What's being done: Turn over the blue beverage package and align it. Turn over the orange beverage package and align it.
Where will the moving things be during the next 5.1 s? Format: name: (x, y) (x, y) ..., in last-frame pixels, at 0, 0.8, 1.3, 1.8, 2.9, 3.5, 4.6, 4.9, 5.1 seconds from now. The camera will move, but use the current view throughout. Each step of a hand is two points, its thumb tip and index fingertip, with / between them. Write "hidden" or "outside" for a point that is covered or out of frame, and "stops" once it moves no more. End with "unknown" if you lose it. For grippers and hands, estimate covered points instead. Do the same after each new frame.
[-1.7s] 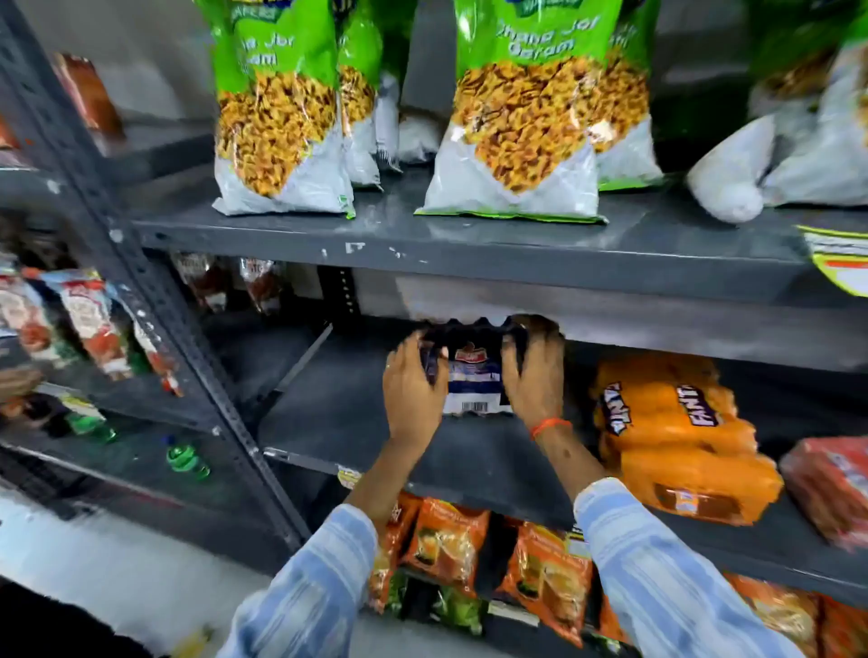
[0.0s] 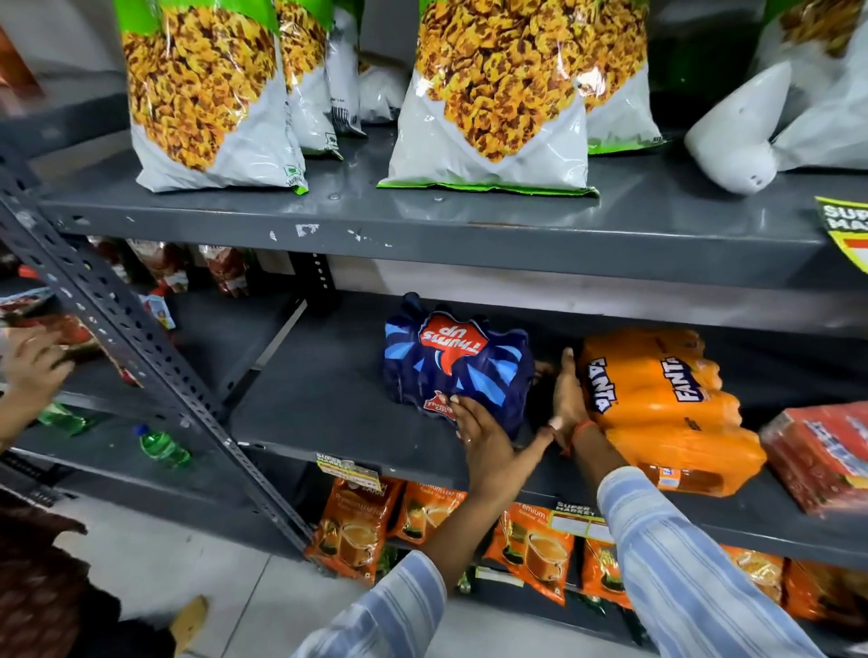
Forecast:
blue Thums Up bottle pack: (456, 364) (465, 355) (453, 383) (439, 396) (425, 396) stops
orange Fanta bottle pack: (665, 407) (665, 407) (665, 407) (665, 407) (665, 407) (649, 405) (677, 409) (676, 406) (716, 421)
left hand: (555, 426)/(461, 393) (451, 392)/(396, 350) (396, 404)/(388, 379) (381, 418)/(371, 387) (563, 426)/(513, 360) (687, 415)/(654, 438) (659, 445)/(595, 371) (808, 506)/(666, 449) outside/(675, 423)
right hand: (572, 379)/(549, 390) (543, 380)/(525, 377) (534, 370)/(508, 371) (527, 390)/(496, 388) (621, 372)/(613, 359) (686, 357)/(691, 328) (767, 434)/(776, 401) (788, 419)/(762, 439) unknown

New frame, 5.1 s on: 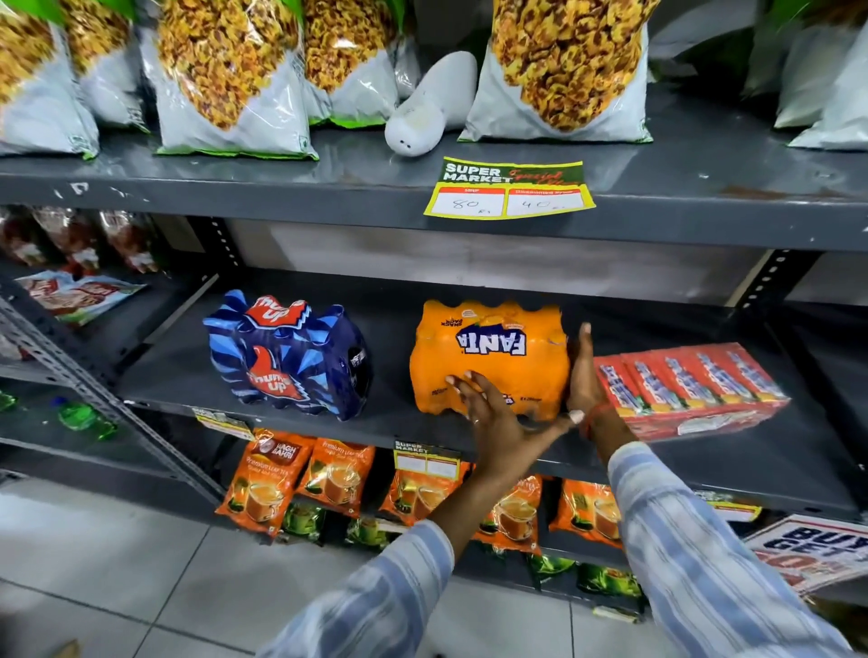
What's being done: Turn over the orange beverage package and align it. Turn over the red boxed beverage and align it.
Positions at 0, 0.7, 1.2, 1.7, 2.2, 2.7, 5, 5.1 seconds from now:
orange Fanta bottle pack: (488, 358) (482, 348) (474, 360) (452, 368) (445, 374) (439, 371) (464, 370) (464, 370)
red juice carton pack: (686, 391) (686, 391) (686, 391) (686, 391) (686, 391) (686, 391) (622, 369) (621, 365)
left hand: (579, 404)/(465, 363) (537, 369)/(438, 356) (478, 388)/(425, 345) (397, 379)/(388, 362) (389, 380)/(378, 370) (389, 381)/(362, 359) (714, 293)/(681, 276) (673, 273)/(624, 268)

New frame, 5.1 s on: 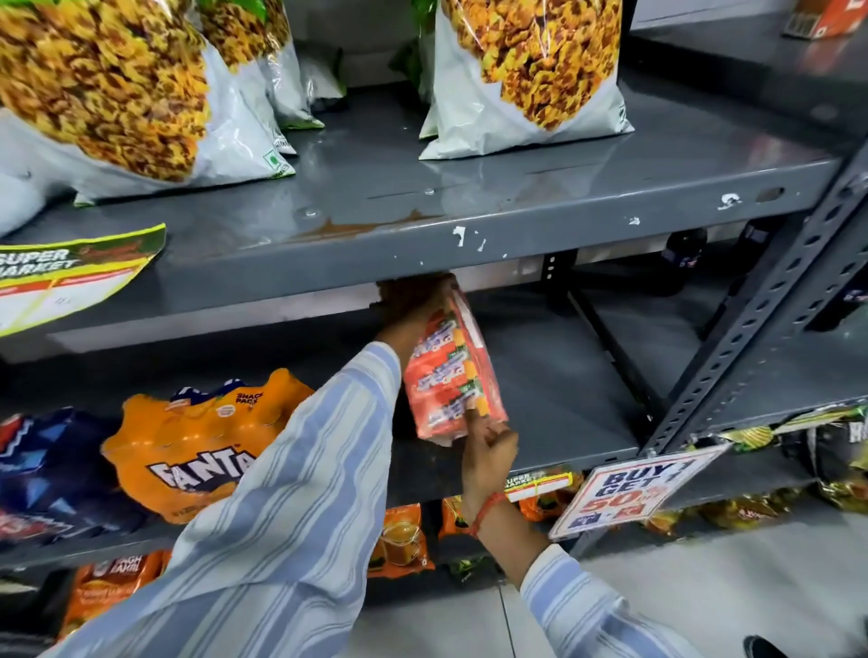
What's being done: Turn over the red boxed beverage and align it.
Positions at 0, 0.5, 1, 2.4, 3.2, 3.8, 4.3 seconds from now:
red juice carton pack: (452, 364) (459, 380) (455, 384) (452, 402) (433, 425) (438, 423) (494, 417)
left hand: (445, 275)/(411, 276) (400, 362)/(374, 384) (420, 401)/(370, 409) (404, 456)/(382, 399) (336, 467)/(333, 468) (357, 464)/(349, 459) (414, 457)/(407, 453)
right hand: (470, 404)/(480, 421) (526, 390)/(536, 364) (531, 357)/(527, 353) (524, 346)/(514, 351) (516, 406)/(512, 394) (525, 409)/(519, 401) (580, 407)/(566, 412)

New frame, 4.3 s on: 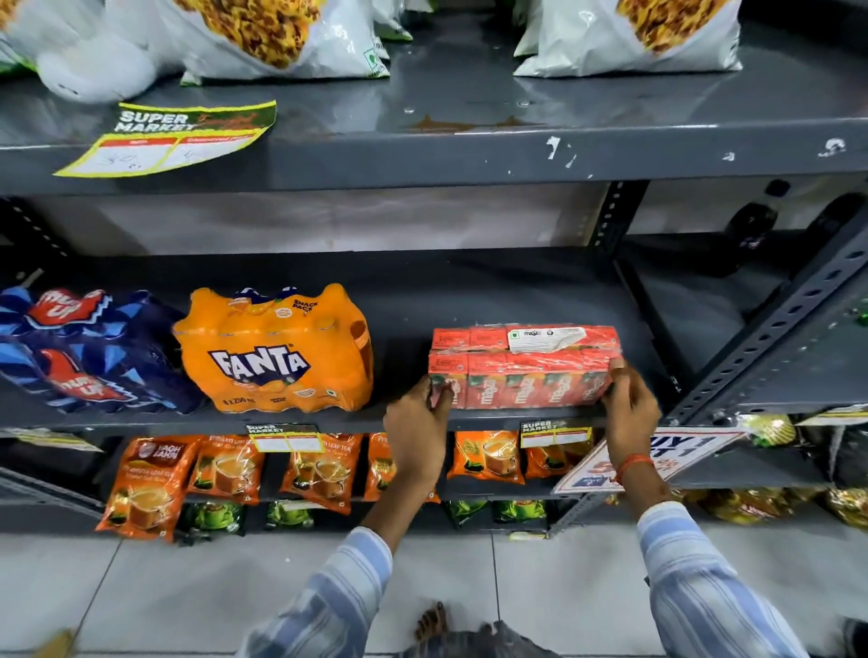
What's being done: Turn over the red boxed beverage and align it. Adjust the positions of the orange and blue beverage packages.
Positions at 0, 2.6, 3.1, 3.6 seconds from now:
orange Fanta bottle pack: (275, 349) (313, 345) stops
red juice carton pack: (525, 366) (553, 367) stops
left hand: (449, 384)/(442, 380) (276, 372)/(225, 349) (89, 341)/outside (66, 360)/(2, 335)
right hand: (616, 362)/(598, 368) (353, 361)/(375, 352) (125, 328)/(177, 291) (106, 363)/(168, 332)

